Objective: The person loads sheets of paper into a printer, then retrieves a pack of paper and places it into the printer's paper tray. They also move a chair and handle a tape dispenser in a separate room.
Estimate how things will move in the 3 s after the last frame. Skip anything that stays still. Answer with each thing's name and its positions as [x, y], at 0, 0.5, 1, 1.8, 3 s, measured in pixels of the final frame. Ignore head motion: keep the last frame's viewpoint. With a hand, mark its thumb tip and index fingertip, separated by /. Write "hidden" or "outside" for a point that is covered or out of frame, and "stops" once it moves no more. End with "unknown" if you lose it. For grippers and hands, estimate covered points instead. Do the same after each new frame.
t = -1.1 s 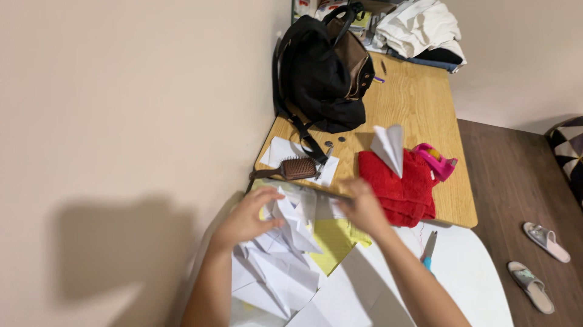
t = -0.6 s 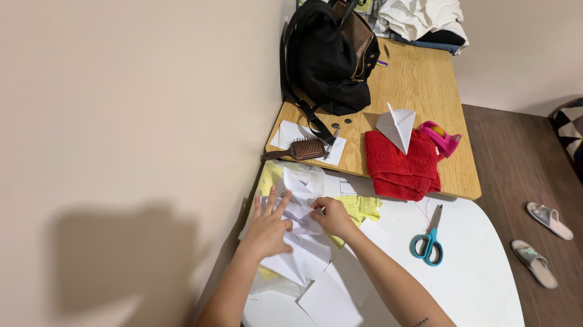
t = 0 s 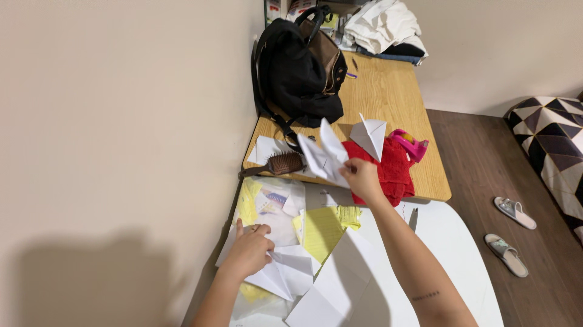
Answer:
pointed folded white paper planes: [324, 156] [328, 140] stops
wide folded white paper plane: [283, 270] [315, 175] [339, 153] [370, 167] [398, 174]
red folded towel: [387, 173] [368, 177] [429, 173] [369, 95] [369, 95]
pink tape dispenser: [409, 145] [409, 145] [403, 151] [396, 157] [428, 168]
left hand: [269, 261]/[270, 255] [292, 185]/[284, 177] [325, 162]/[316, 160] [355, 163]/[351, 161] [323, 251]/[318, 230]
right hand: [341, 170]/[345, 167] [376, 176]/[400, 174] [441, 157]/[438, 144] [404, 164]/[395, 142] [356, 257]/[361, 244]

